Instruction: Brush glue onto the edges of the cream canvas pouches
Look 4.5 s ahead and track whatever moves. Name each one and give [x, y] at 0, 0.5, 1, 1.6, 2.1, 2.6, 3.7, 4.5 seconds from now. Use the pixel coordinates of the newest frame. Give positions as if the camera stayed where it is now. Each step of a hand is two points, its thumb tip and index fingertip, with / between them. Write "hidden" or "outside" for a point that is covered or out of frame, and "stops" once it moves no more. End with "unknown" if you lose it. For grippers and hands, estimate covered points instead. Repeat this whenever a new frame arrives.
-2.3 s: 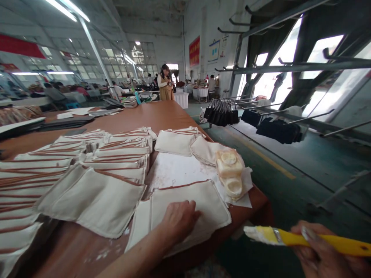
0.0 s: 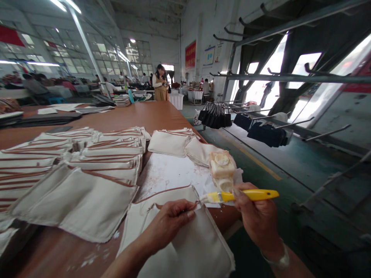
yellow-handled glue brush: [241, 196] [252, 195] [258, 218] [240, 219] [269, 214] [293, 209] [217, 187] hidden
cream canvas pouch with brown trim: [185, 247] [182, 251] [145, 247] [146, 249] [176, 220] [137, 255] [153, 258] [135, 263]
left hand: [199, 214]/[198, 221] [196, 219]/[196, 227] [200, 230]/[202, 223] [199, 235]/[197, 234] [205, 205]/[194, 199] [137, 188]/[139, 202] [179, 221]/[179, 225] [180, 240]/[184, 239]
right hand: [238, 192]/[234, 194] [247, 188]/[242, 189] [243, 213]/[242, 220] [231, 214]/[232, 226] unknown

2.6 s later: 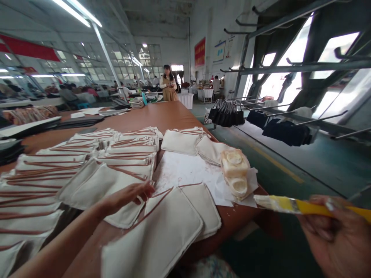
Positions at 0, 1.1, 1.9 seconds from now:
yellow-handled glue brush: [313, 208] [228, 183] hidden
cream canvas pouch with brown trim: [155, 239] [170, 242] [155, 244]
left hand: [153, 181]/[155, 194] [192, 212]/[192, 216] [194, 229]/[197, 229]
right hand: [319, 201]/[320, 211] [223, 176]/[222, 183] unknown

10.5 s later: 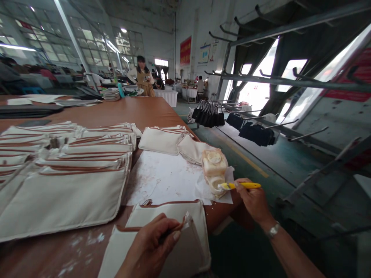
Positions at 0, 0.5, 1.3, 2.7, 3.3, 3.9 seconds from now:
yellow-handled glue brush: [239, 185] [233, 186] [239, 203] [292, 209] [237, 207] [215, 188]
cream canvas pouch with brown trim: [158, 253] [157, 251] [149, 222] [139, 272] [156, 250] [159, 257]
left hand: [182, 230]/[183, 239] [180, 226]/[180, 235] [176, 253]/[183, 238] [89, 182]/[133, 232] [174, 201]/[170, 204] [183, 217]/[184, 216]
right hand: [236, 183]/[234, 184] [230, 186]/[229, 190] [235, 193]/[233, 199] [300, 193]/[305, 210] [241, 196]/[239, 206] [212, 182]/[212, 190]

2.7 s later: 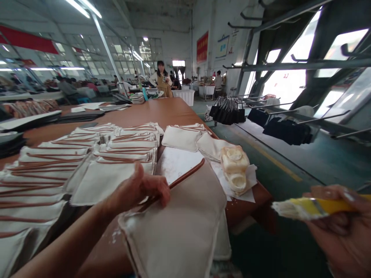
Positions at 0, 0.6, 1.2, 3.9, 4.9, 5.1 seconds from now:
yellow-handled glue brush: [325, 207] [259, 201] [236, 180] [288, 208] [259, 196] [251, 195]
cream canvas pouch with brown trim: [177, 228] [181, 230] [186, 234] [107, 186] stops
cream canvas pouch with brown trim: [223, 241] [223, 241] [223, 241] [191, 228] [200, 237] [202, 238]
left hand: [138, 163]/[167, 206] [195, 192]/[191, 194] [204, 204]/[205, 204] [208, 202]/[207, 197] [215, 213]/[221, 212] [215, 214]/[220, 216]
right hand: [336, 190]/[343, 210] [263, 191]/[262, 201] [233, 175]/[232, 183] [284, 197]/[286, 211] [254, 186]/[251, 194] [250, 189]/[248, 196]

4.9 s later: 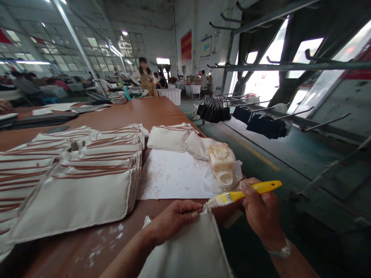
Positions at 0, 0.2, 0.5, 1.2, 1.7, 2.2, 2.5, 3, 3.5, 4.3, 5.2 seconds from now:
yellow-handled glue brush: [243, 193] [236, 194] [255, 188] [243, 211] [265, 183] [231, 175] [241, 173] [241, 187] [228, 194] [201, 205] [226, 221]
cream canvas pouch with brown trim: [185, 249] [186, 251] [158, 231] [169, 219] [186, 233] [135, 229] [132, 237] [136, 242] [138, 259] [147, 266] [126, 270]
left hand: [202, 217]/[209, 214] [202, 219]/[208, 219] [202, 224]/[199, 227] [194, 232]/[191, 230] [179, 219]/[180, 215] [133, 200]/[143, 193] [138, 206]/[138, 204] [147, 210]/[145, 208] [164, 219]/[163, 216] [174, 235]/[172, 230] [180, 256]/[181, 250]
right hand: [238, 185]/[236, 192] [235, 187]/[233, 194] [254, 179]/[250, 187] [232, 199]/[235, 213] [256, 178]/[253, 182] [225, 175]/[226, 179] [237, 170]/[236, 173] [239, 185]/[238, 186] [224, 190]/[228, 194] [196, 198]/[198, 205] [209, 226]/[214, 237]

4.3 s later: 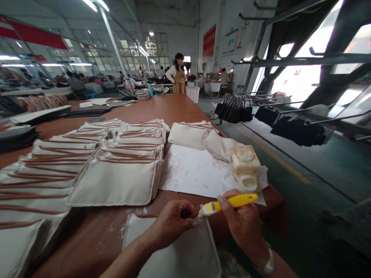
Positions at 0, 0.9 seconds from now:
yellow-handled glue brush: [228, 204] [266, 226]
cream canvas pouch with brown trim: [174, 249] [158, 247]
left hand: [199, 227]/[196, 222] [207, 248]/[207, 243]
right hand: [224, 196]/[225, 203] [244, 227]/[251, 239]

